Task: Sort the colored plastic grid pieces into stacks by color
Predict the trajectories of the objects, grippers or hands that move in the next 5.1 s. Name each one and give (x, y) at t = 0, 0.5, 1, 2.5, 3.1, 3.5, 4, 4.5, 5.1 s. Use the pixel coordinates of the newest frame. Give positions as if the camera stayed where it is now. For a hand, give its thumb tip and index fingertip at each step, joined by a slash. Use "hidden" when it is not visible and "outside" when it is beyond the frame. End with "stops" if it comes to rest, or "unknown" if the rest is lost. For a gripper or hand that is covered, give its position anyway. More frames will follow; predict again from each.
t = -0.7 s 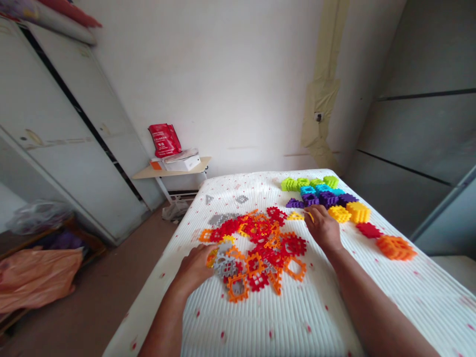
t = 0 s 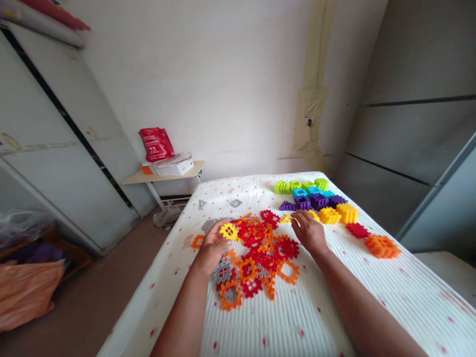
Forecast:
yellow square grid piece: (229, 231) (255, 228) (263, 229) (330, 212) stops
yellow square grid piece: hidden (222, 243) (222, 243) (222, 243) (222, 243) (222, 243) (226, 239) (246, 224) (265, 237)
left hand: (231, 241)/(229, 221) (255, 235)/(251, 223) (258, 228)/(253, 220) (260, 233)/(258, 228) (235, 235)/(239, 231) (213, 248)/(213, 250) (222, 241)/(222, 242) (239, 229)/(239, 228) (259, 243)/(265, 244)
right hand: (294, 219)/(289, 218) (268, 240)/(265, 234) (270, 238)/(269, 228) (330, 215)/(335, 213) (330, 208)/(329, 206) (321, 209)/(318, 208) (317, 210)/(315, 208) (293, 220)/(291, 222) (270, 246)/(270, 240)

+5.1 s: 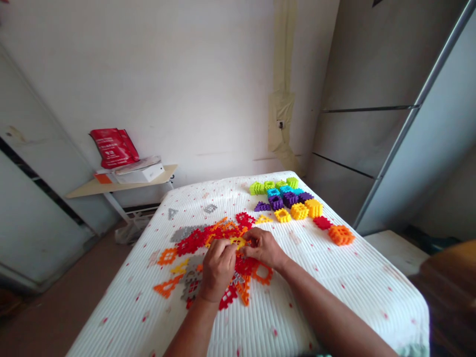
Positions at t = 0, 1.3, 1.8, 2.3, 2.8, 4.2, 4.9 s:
yellow square grid piece: (238, 242) (300, 208) (295, 208) (299, 207) stops
yellow square frame piece: hidden hidden hidden hidden (226, 243) (243, 237) (255, 245)
left hand: (232, 249)/(238, 249) (231, 250)/(238, 244) (207, 240)/(212, 236) (227, 239)/(227, 231) (218, 242)/(223, 245) (236, 241)/(240, 246) (234, 241)/(239, 247)
right hand: (243, 250)/(244, 244) (299, 211)/(303, 207) (292, 208)/(292, 204) (278, 215)/(274, 215) (277, 215)/(273, 216) (249, 247)/(246, 233) (258, 241)/(252, 238)

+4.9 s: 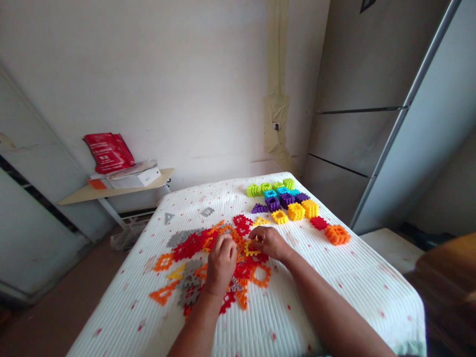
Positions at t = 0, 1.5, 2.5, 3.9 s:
yellow square frame piece: (252, 248) (279, 235) (278, 213) (278, 214)
left hand: (231, 244)/(236, 250) (230, 245)/(234, 252) (230, 246)/(234, 252) (210, 256)/(210, 247)
right hand: (255, 243)/(249, 240) (279, 240)/(284, 233) (278, 219)/(280, 214) (266, 225)/(262, 223)

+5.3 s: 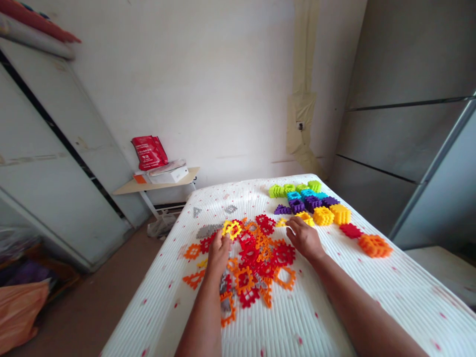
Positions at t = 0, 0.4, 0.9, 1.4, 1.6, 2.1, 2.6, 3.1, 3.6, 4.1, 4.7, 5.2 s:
yellow square frame piece: (234, 229) (237, 231) (253, 242) (258, 241) (257, 236) (303, 214) (303, 214) (304, 215) (304, 215) (304, 215) hidden hidden
yellow square frame piece: (228, 230) (228, 232) (242, 234) (245, 234) (245, 235) (239, 232) (244, 230) (251, 237) (278, 232) (310, 239) (309, 217) (302, 215)
left hand: (227, 234)/(228, 235) (231, 236)/(232, 236) (245, 238)/(247, 242) (249, 241)/(249, 249) (247, 239)/(248, 246) (234, 234)/(244, 235) (245, 239)/(241, 227) (249, 245)/(247, 228) (254, 246)/(250, 226) (249, 243)/(247, 226) stops
right hand: (290, 228)/(285, 226) (275, 237)/(272, 229) (250, 255)/(254, 230) (259, 249)/(255, 229) (265, 243)/(261, 225) (304, 219)/(306, 215) (303, 220)/(306, 217) (276, 233)/(274, 228) (285, 230)/(279, 223) (310, 240)/(316, 234) (306, 220)/(309, 213) (303, 217)/(304, 211)

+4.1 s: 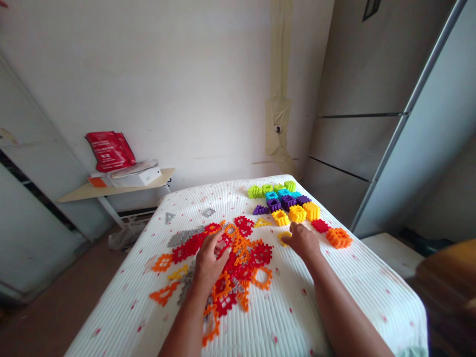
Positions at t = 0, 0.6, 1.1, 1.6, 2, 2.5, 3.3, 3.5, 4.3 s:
yellow square frame piece: (286, 237) (285, 216) (278, 214) stops
yellow triangle piece: (178, 273) (178, 273) (178, 273) (178, 273) (178, 273) (180, 272) (181, 271) (182, 266) (215, 229)
left hand: (226, 248)/(224, 230) (224, 247)/(224, 231) (224, 247)/(224, 231) (224, 247)/(224, 232) (224, 247)/(224, 232) (186, 238)/(185, 232) (180, 279)/(179, 272) (177, 274)/(178, 268) (211, 236)/(210, 230)
right hand: (285, 238)/(291, 232) (281, 219)/(284, 212) (279, 216)/(281, 211) (273, 219)/(282, 213) (275, 216)/(280, 211) (273, 216)/(280, 212) (265, 236)/(261, 234) (269, 239)/(264, 238) (266, 236)/(261, 236)

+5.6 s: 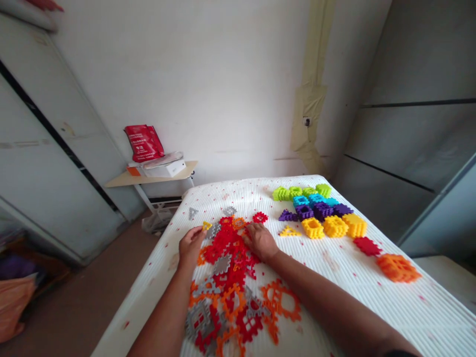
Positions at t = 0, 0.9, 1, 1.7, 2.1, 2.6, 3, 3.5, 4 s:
yellow triangle piece: (206, 227) (188, 207) (190, 204) (244, 212) (284, 226) (287, 229) stops
left hand: (204, 232)/(201, 228) (188, 210)/(185, 209) (191, 209)/(188, 208) (239, 216)/(239, 211) (283, 228)/(281, 225) (287, 232)/(283, 230) stops
right hand: (245, 236)/(246, 231) (251, 248)/(249, 232) (265, 272)/(259, 248) (286, 290)/(275, 267) (309, 285)/(298, 269) stops

